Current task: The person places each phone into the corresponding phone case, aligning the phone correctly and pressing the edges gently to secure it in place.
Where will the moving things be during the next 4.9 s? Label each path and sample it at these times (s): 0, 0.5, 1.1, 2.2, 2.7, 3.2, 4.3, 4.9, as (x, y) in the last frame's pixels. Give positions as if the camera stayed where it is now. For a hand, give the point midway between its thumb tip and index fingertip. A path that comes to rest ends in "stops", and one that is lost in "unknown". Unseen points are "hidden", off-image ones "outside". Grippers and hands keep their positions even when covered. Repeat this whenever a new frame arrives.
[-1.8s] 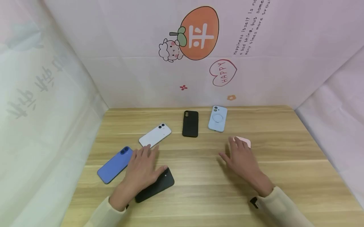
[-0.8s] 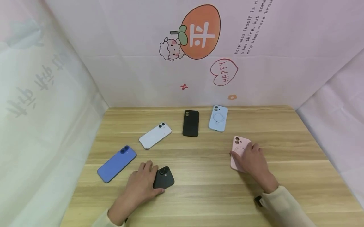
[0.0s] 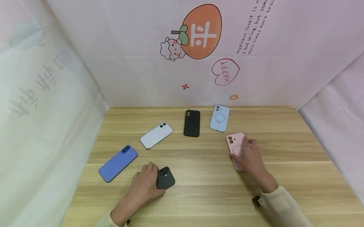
black smartphone: (156, 184) (155, 184) (156, 183) (166, 167) (177, 166) (183, 167) (186, 168) (187, 168)
pink phone case with ring: (239, 151) (237, 151) (236, 150) (232, 151) (230, 150) (223, 150) (191, 158) (187, 159)
left hand: (165, 182) (166, 177) (166, 177) (171, 151) (182, 150) (189, 152) (185, 143) (185, 142)
right hand: (242, 146) (241, 145) (239, 145) (236, 144) (233, 143) (225, 144) (195, 151) (192, 151)

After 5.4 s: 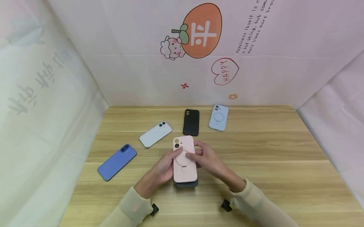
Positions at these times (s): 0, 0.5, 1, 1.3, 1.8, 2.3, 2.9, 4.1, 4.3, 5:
black smartphone: (185, 166) (185, 165) (187, 169) (188, 172) (189, 173) (189, 174) (189, 174) hidden hidden hidden
pink phone case with ring: (185, 159) (185, 159) (187, 163) (189, 166) (190, 168) (189, 169) (189, 171) (188, 167) stops
left hand: (188, 147) (187, 147) (192, 149) (195, 152) (196, 154) (196, 156) (197, 157) (193, 152) stops
right hand: (191, 151) (193, 148) (194, 141) (191, 145) (190, 148) (190, 150) (189, 151) (191, 149) (193, 149) (195, 148)

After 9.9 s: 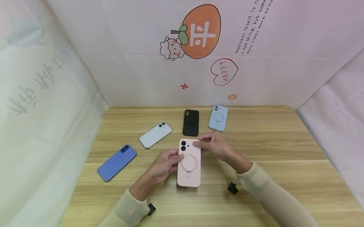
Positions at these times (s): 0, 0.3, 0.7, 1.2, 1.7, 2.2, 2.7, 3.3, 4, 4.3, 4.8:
pink phone case with ring: (189, 163) (188, 162) (185, 156) (184, 154) (186, 155) (186, 157) (186, 159) (184, 155) (186, 158) (187, 162) (191, 166)
left hand: (188, 153) (186, 152) (182, 148) (181, 147) (183, 148) (184, 149) (185, 152) (182, 148) (184, 150) (184, 152) (187, 156)
right hand: (197, 144) (196, 145) (194, 151) (193, 155) (195, 156) (195, 158) (195, 159) (196, 160) (199, 163) (201, 166) (203, 166)

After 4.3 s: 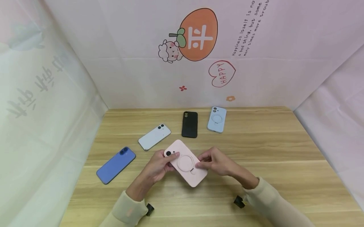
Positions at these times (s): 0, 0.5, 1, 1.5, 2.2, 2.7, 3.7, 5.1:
pink phone case with ring: (185, 163) (189, 167) (185, 157) (185, 156) (187, 158) (187, 159) (186, 155) (186, 157)
right hand: (199, 167) (202, 167) (202, 154) (204, 152) (206, 153) (205, 154) (204, 155) (203, 163)

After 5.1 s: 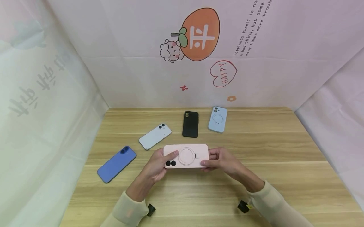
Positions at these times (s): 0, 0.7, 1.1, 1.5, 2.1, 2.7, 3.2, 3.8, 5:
pink phone case with ring: (187, 156) (189, 163) (187, 155) (186, 152) (193, 163) (200, 176) (200, 179) stops
left hand: (181, 150) (185, 155) (182, 149) (185, 150) (192, 159) (202, 172) (201, 176) (194, 177) (190, 173)
right hand: (204, 163) (205, 161) (204, 158) (202, 159) (203, 161) (211, 177) (209, 181) (209, 179) (209, 174)

